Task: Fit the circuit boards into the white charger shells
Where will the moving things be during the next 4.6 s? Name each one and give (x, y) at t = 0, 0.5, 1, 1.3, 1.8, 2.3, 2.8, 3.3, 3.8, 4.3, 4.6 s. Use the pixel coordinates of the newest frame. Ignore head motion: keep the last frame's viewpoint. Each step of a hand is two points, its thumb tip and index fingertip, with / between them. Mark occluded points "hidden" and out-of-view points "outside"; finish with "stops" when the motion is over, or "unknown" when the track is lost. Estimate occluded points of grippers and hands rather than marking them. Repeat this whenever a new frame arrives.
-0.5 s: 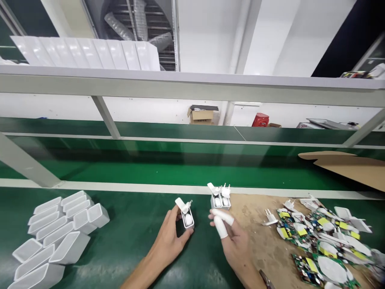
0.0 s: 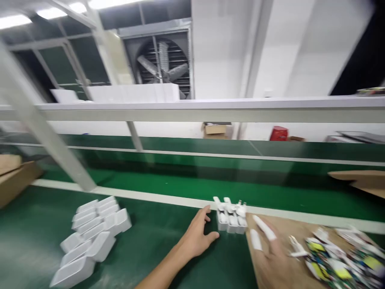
white charger shell: (123, 220) (128, 222) (201, 232) (200, 233) (189, 231) (192, 234) (194, 238) (202, 246) stops
circuit board with plug cap: hidden hidden (312, 257) (306, 249) (207, 261) (210, 257) (210, 260) (211, 242) stops
left hand: (213, 234)/(211, 206) (132, 225)/(135, 227) (200, 239)/(202, 234) (195, 243)/(198, 247) (189, 240)/(186, 244) (187, 243)/(193, 220) (190, 245)/(193, 216) (199, 251)/(201, 221) (199, 250)/(204, 223) stops
right hand: (253, 233)/(255, 219) (236, 261)/(226, 242) (316, 263)/(295, 234) (306, 247)/(294, 243) (235, 254)/(230, 249) (217, 276)/(214, 253) (225, 267)/(213, 243) (225, 255)/(217, 235) (226, 259)/(214, 239) stops

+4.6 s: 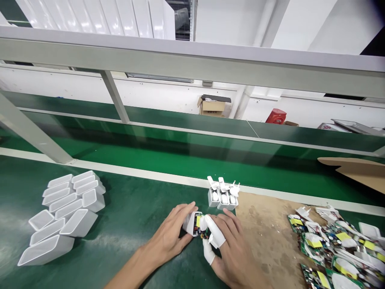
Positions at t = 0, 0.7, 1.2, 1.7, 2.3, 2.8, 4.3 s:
left hand: (188, 230)/(196, 205) (190, 232)/(196, 205) (191, 231)/(198, 208) (190, 230)/(197, 205) (191, 233)/(196, 206) (191, 232)/(197, 205) (188, 219)/(186, 193)
right hand: (215, 239)/(204, 221) (214, 237)/(205, 219) (217, 240)/(205, 216) (218, 240)/(207, 218) (215, 240)/(207, 218) (215, 239)/(208, 216) (210, 235)/(196, 222)

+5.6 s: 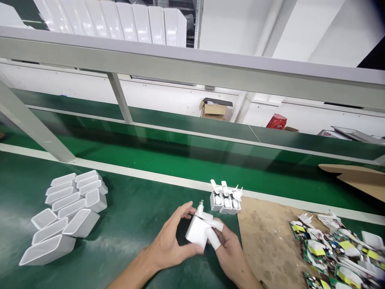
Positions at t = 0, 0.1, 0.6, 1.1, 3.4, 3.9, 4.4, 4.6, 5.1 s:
white charger shell: (198, 232) (200, 232) (199, 229) (206, 200) (113, 149) stops
cluster of empty white charger shells: (65, 212) (65, 212) (65, 212) (65, 212) (65, 216) (55, 219) (49, 212) (64, 208) (91, 204)
left hand: (199, 240)/(194, 205) (202, 247)/(194, 206) (196, 235)/(196, 206) (206, 206)/(201, 180) (47, 258)/(55, 207) (24, 180)/(27, 174) unknown

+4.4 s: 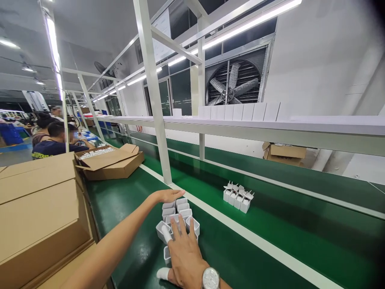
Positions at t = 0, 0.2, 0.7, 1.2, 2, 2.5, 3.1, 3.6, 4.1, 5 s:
cluster of empty white charger shells: (177, 222) (180, 222) (201, 229) (206, 234) (205, 223) stops
white charger shell: hidden hidden (180, 241) (181, 256) outside outside outside outside outside outside
right hand: (165, 270)/(167, 245) (168, 263)/(169, 237) (221, 268)/(210, 221) (236, 272)/(229, 223) unknown

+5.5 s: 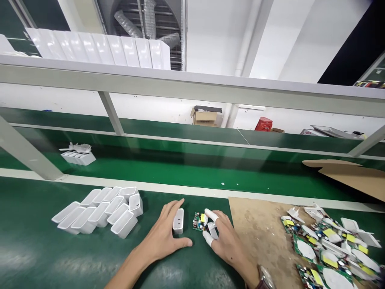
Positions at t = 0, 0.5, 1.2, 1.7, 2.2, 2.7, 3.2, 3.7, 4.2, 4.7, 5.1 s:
white charger shell: (179, 222) (186, 223) (193, 227) (193, 228) (193, 228) (195, 229) (196, 227) (199, 228) (200, 228) (200, 226) (204, 231)
left hand: (186, 238)/(185, 201) (184, 235)/(186, 203) (190, 233)/(194, 206) (190, 234)/(195, 207) (193, 235)/(195, 206) (193, 235)/(196, 207) (194, 232)/(193, 206) (196, 246)/(188, 202) (193, 230)/(192, 220) (193, 232)/(191, 215) (201, 241)/(200, 217)
right hand: (211, 232)/(206, 210) (217, 233)/(216, 209) (212, 243)/(210, 218) (212, 242)/(209, 216) (213, 239)/(210, 213) (212, 244)/(208, 218) (209, 236)/(203, 219) (208, 236)/(196, 224) (205, 235)/(200, 223) (205, 235)/(195, 223) (212, 223)/(202, 223)

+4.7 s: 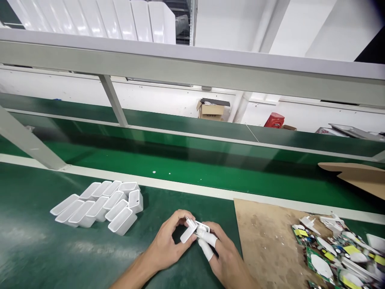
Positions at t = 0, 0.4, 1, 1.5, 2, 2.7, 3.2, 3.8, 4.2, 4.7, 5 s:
white charger shell: (202, 230) (206, 238) (204, 226) (214, 211) (222, 211) stops
circuit board with plug cap: (202, 228) (203, 225) (205, 222) (215, 209) (224, 208) stops
white charger shell: (136, 201) (136, 201) (136, 201) (136, 201) hidden hidden hidden (187, 232) (188, 235) (186, 235) (188, 231)
circuit board with plug cap: hidden hidden hidden hidden hidden (313, 238) (303, 229) (237, 276) (214, 260) (202, 240) (208, 234)
left hand: (194, 236)/(192, 217) (203, 249)/(203, 224) (203, 248)/(199, 213) (212, 220)/(210, 191) (157, 200)/(153, 199) unknown
right hand: (207, 241)/(197, 227) (216, 231)/(204, 227) (214, 237)/(205, 229) (199, 268)/(193, 259) (206, 259)/(195, 260) (309, 237)/(305, 226) (293, 225)/(291, 210) (256, 288)/(229, 249) (228, 279)/(211, 244) (214, 253)/(207, 223) (219, 250)/(215, 223)

